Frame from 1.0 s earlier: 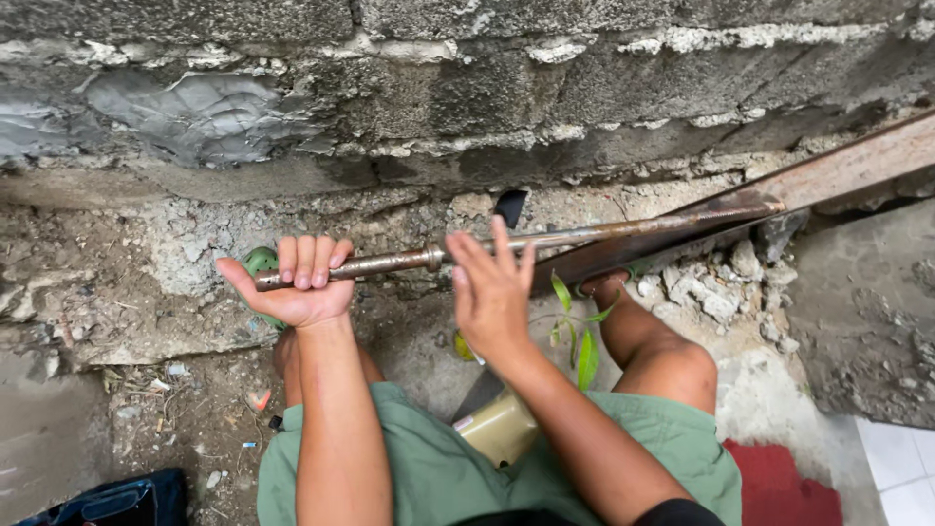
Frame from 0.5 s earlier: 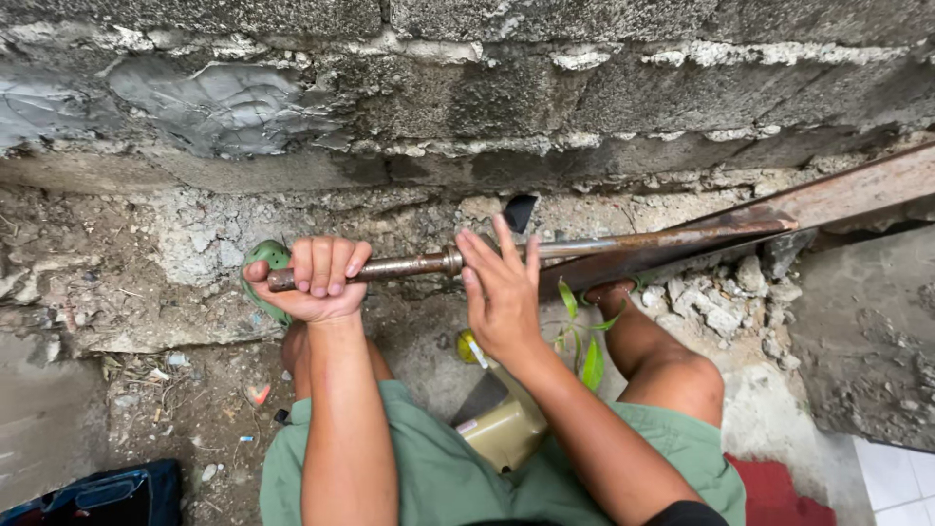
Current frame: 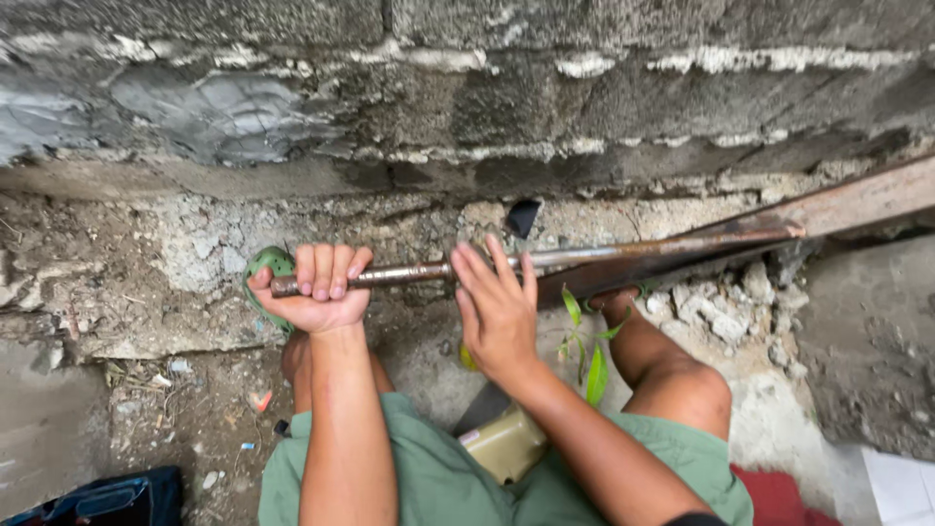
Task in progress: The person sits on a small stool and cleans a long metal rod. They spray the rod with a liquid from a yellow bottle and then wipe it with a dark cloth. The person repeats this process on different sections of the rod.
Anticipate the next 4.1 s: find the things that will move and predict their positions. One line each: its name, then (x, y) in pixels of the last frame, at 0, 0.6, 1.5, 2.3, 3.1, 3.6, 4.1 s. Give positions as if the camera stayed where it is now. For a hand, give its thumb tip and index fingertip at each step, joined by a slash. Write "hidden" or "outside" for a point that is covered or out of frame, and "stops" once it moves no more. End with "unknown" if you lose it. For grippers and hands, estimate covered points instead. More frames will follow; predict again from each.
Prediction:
left hand: (257, 264)/(301, 289) (266, 258)/(304, 270) (231, 290)/(303, 280) (235, 284)/(302, 278) (245, 267)/(304, 272) (250, 264)/(303, 273) (251, 260)/(303, 271)
right hand: (461, 289)/(453, 252) (483, 264)/(478, 252) (521, 283)/(515, 255) (556, 275)/(567, 239) (606, 270)/(603, 243) (701, 240)/(698, 226) (656, 245)/(655, 228)

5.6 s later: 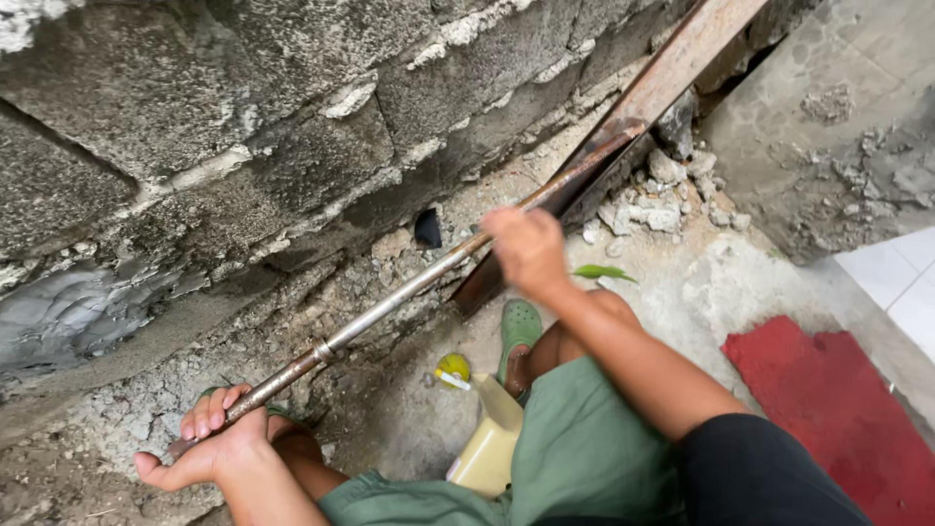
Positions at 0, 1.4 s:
left hand: (130, 460)/(190, 438) (158, 430)/(194, 420)
right hand: (499, 238)/(486, 221) (515, 206)/(507, 191)

